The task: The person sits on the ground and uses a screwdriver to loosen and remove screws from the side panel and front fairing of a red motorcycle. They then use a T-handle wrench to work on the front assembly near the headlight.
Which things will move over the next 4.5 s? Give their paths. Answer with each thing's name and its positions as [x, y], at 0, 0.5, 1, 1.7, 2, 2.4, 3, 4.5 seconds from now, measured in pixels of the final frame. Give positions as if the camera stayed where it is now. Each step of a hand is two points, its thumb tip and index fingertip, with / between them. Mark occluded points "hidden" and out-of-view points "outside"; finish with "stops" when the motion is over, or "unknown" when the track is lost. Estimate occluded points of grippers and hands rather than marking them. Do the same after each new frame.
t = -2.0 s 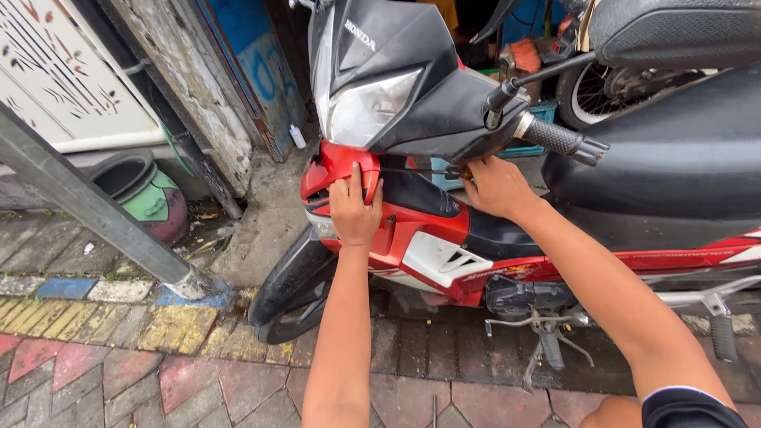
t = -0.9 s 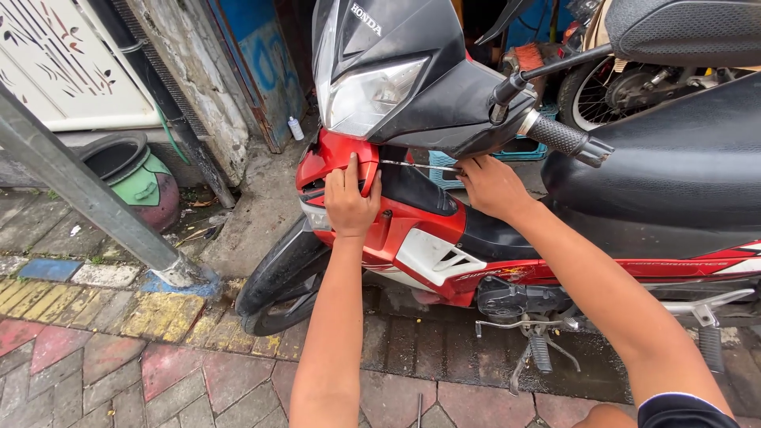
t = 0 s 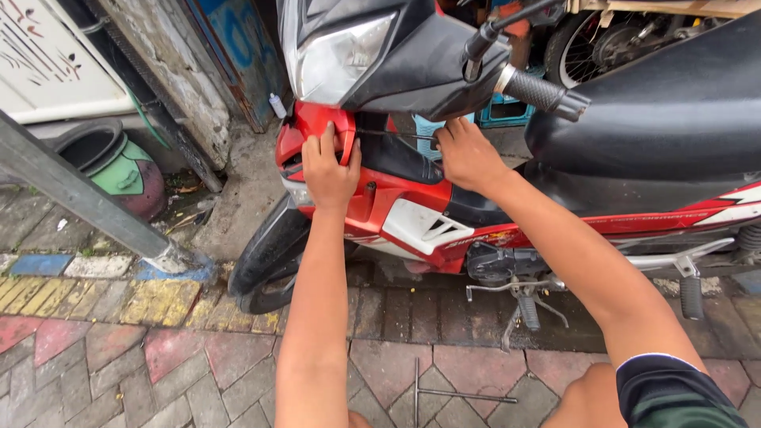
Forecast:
yellow-handled screwdriver: [416, 137] [424, 136] [422, 135] [420, 137] [420, 137] [421, 136] [422, 135] [572, 92]
left hand: [355, 140]/[332, 125] [364, 129]/[361, 117] [357, 129]/[356, 123] [358, 131]/[358, 121] [357, 133]/[358, 122] [357, 133]/[357, 122] [357, 132]/[358, 122] [346, 123]/[353, 125]
right hand: [438, 144]/[438, 138] [451, 143]/[454, 137] [455, 147]/[458, 134] [453, 148]/[453, 139] [447, 152]/[451, 135] [444, 150]/[449, 132] [445, 146]/[446, 137] [585, 106]/[597, 99]

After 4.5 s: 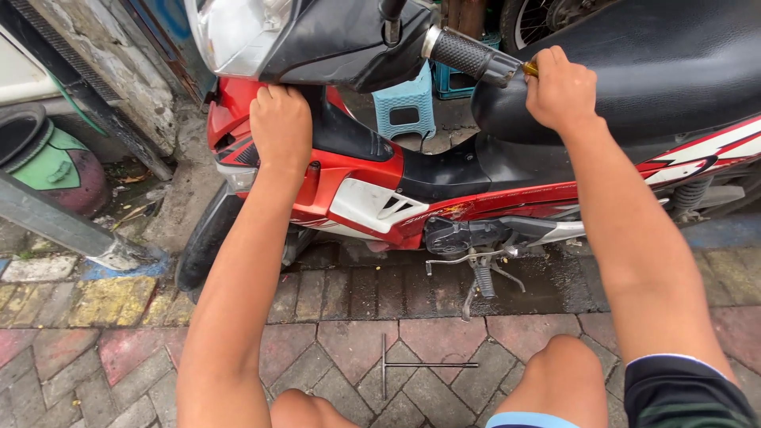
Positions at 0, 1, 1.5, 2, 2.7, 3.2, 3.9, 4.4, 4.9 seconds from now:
yellow-handled screwdriver: [518, 63] [519, 57] [516, 56] [512, 58] [494, 235] [434, 365] [409, 362] [273, 401] outside
metal T-handle wrench: [419, 365] [419, 365] [419, 365] [419, 365] [419, 365] [419, 365] [392, 362] [307, 413] outside
bunch of small screws: hidden hidden hidden [359, 258] [367, 399] [376, 412] [362, 423] outside hidden
left hand: [281, 104]/[290, 106] [296, 108]/[303, 119] [298, 105]/[298, 111] [354, 253]/[362, 264] [358, 387]/[363, 389] [365, 402]/[375, 395] [349, 416]/[356, 405] outside outside
right hand: [531, 78]/[543, 70] [542, 79]/[548, 80] [542, 82]/[549, 82] [537, 83]/[543, 81] [498, 237]/[486, 243] [440, 377]/[444, 373] [422, 371]/[424, 361] [283, 423]/[305, 407] outside

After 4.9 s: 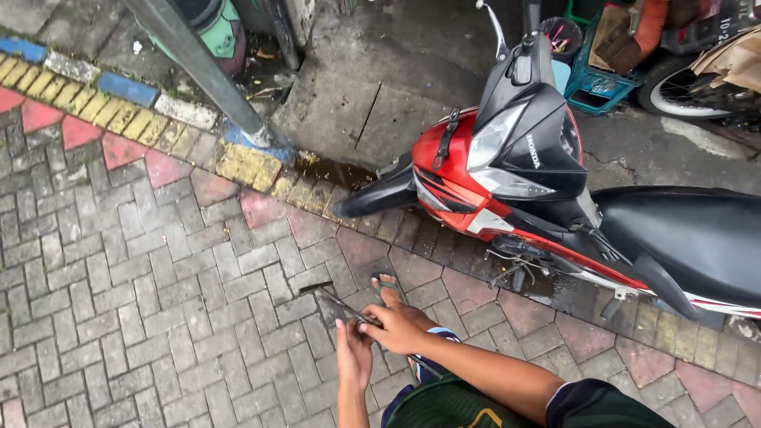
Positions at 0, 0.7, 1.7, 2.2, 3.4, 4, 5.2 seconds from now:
yellow-handled screwdriver: [353, 313] [275, 160] [296, 61] outside [487, 166] [482, 172] hidden
metal T-handle wrench: [357, 316] [276, 189] [287, 98] outside [476, 89] [479, 94] hidden
left hand: [338, 322]/[365, 316] [285, 174]/[302, 167] [300, 77]/[304, 75] outside [481, 90]/[480, 96] [482, 95]/[481, 101] [437, 24]/[437, 38]
right hand: [361, 326]/[362, 321] [286, 178]/[286, 166] [300, 81]/[311, 78] [408, 3]/[411, 9] [484, 160]/[485, 157] [481, 168]/[481, 163] [443, 39]/[442, 35]

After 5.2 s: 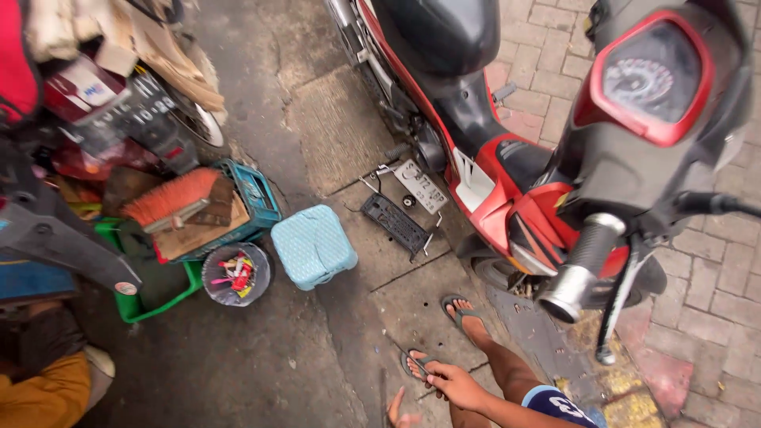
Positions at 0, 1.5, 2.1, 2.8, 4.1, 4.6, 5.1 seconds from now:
yellow-handled screwdriver: hidden outside [666, 397] [682, 330] [677, 327] [690, 331] [686, 326]
metal T-handle wrench: hidden outside outside [748, 337] [720, 330] [726, 330] [729, 328]
left hand: [404, 405]/[402, 388] outside [678, 375]/[672, 366] [649, 286]/[656, 278] [642, 276]/[653, 274] [655, 276]/[663, 273] [652, 275]/[661, 273]
right hand: [429, 376]/[426, 383] outside outside outside outside outside outside

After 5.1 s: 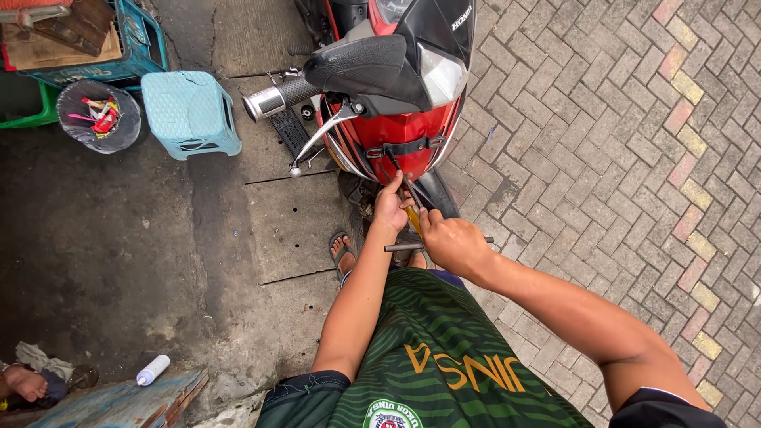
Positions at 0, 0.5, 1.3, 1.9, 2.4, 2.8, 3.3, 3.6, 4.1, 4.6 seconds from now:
yellow-handled screwdriver: [410, 212] [410, 213] [370, 254] [362, 263] [366, 251] [401, 226] [410, 216] [412, 218] [412, 207] [412, 225]
left hand: [401, 170]/[411, 174] [401, 170]/[411, 173] [366, 244]/[354, 222] [357, 252]/[363, 245] [367, 233]/[377, 230] [397, 193]/[410, 198] [413, 187]/[422, 191] [415, 188]/[422, 192] [417, 186]/[424, 190] [420, 191]/[425, 197]
right hand: [430, 234]/[425, 212] [432, 234]/[426, 211] [431, 236]/[428, 215] [433, 243]/[428, 213] [433, 245]/[428, 214] [428, 249]/[425, 217] [439, 265]/[441, 235] [470, 261]/[448, 239] [467, 220]/[457, 251] [451, 224]/[459, 257]

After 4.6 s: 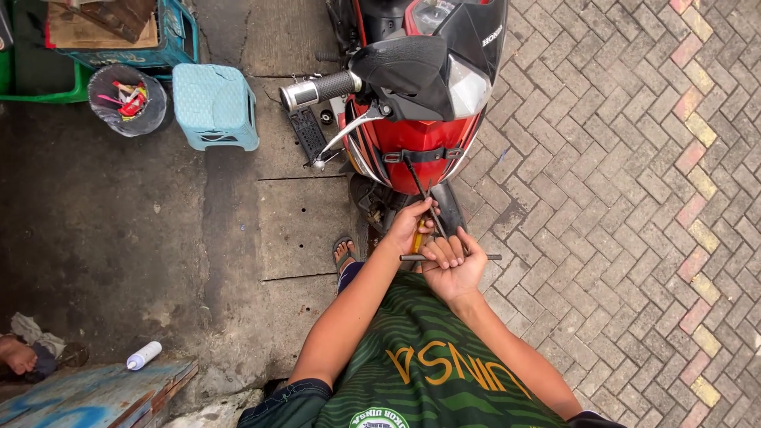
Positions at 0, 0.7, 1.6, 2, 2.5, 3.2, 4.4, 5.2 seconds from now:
yellow-handled screwdriver: [420, 231] [425, 222] [415, 223] [404, 231] [413, 225] [411, 220] [413, 220] [419, 215]
right hand: [460, 230]/[465, 263] [457, 226]/[461, 258] [456, 225]/[463, 255] [422, 229]/[436, 262] [434, 258]/[440, 265] [450, 276]/[453, 260] [455, 246]/[452, 239] [471, 243]/[451, 246]

